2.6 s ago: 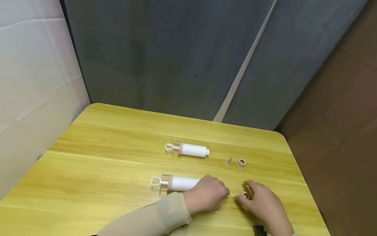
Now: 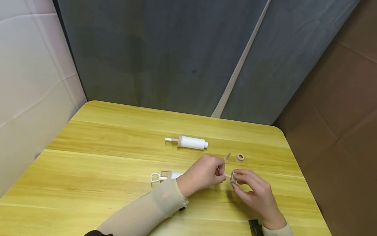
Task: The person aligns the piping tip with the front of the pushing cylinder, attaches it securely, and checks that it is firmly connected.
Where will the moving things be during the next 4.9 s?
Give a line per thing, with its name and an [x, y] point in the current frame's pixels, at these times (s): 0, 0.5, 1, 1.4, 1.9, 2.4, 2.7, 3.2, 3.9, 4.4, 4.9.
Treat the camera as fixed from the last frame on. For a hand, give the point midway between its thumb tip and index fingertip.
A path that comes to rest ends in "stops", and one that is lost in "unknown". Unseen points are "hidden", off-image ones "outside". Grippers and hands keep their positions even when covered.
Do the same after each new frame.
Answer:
white piping cylinder with plunger: [176, 176] [176, 176] [176, 176] [176, 176] [176, 176] [176, 176] [176, 176] [176, 176] [176, 176] [176, 176] [177, 184]
long thin beige piping tip: [227, 176] [229, 177] [229, 177] [229, 178] [234, 180] [237, 182] [238, 183] [240, 183] [240, 182] [240, 182] [243, 183]
left hand: [214, 175] [216, 176] [221, 176] [219, 174] [220, 174] [222, 175] [223, 175] [225, 175] [218, 171] [182, 168] [172, 179]

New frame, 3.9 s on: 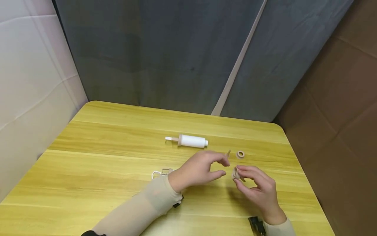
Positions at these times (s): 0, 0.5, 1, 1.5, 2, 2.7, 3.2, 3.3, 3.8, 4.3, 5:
white piping cylinder with plunger: [169, 172] [169, 172] [178, 178] [178, 177] [190, 174] [191, 176] [194, 175] [194, 176] [195, 179] [194, 177] [194, 180]
long thin beige piping tip: [241, 178] [241, 177] [244, 179] [245, 176] [238, 178] [232, 182] [233, 183] [233, 184] [237, 187] [235, 183] [238, 186]
beige screw collar ring: [236, 174] [235, 173] [237, 175] [238, 171] [231, 175] [225, 180] [225, 181] [226, 182] [228, 185] [227, 181] [228, 185]
left hand: [218, 168] [183, 166] [174, 177] [176, 179] [188, 176] [191, 177] [192, 179] [192, 180] [195, 182] stops
right hand: [228, 175] [228, 176] [228, 175] [229, 172] [223, 176] [218, 181] [217, 181] [217, 181] [219, 182] stops

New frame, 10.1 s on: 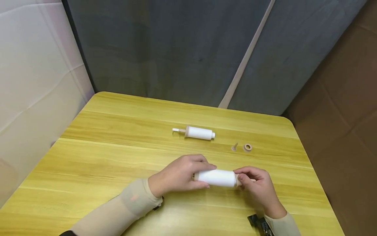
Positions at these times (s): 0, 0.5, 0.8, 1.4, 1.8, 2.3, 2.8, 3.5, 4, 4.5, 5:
long thin beige piping tip: [250, 180] [247, 178] [247, 178] [250, 178] [247, 178] [242, 175] [241, 175] [243, 180] [248, 179] [247, 172] [247, 173]
beige screw collar ring: [238, 180] [238, 176] [239, 176] [239, 176] [239, 176] [237, 176] [236, 174] [237, 178] [238, 177] [238, 172] [238, 172]
right hand: [227, 173] [228, 174] [229, 173] [229, 173] [227, 176] [227, 182] [228, 177] [229, 178] [229, 174] [230, 171] [230, 171]

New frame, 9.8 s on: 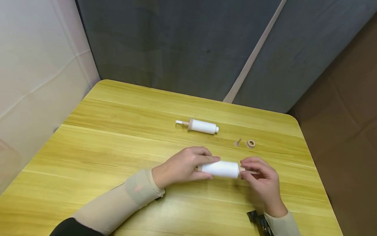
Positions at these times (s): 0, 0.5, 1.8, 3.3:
white piping cylinder with plunger: [211, 168] [209, 167] [208, 165] [204, 181]
long thin beige piping tip: [250, 172] [245, 173] [243, 172] [235, 186]
beige screw collar ring: [242, 170] [239, 170] [237, 168] [229, 185]
left hand: [208, 168] [205, 166] [204, 165] [194, 182]
right hand: [232, 168] [230, 171] [228, 171] [217, 177]

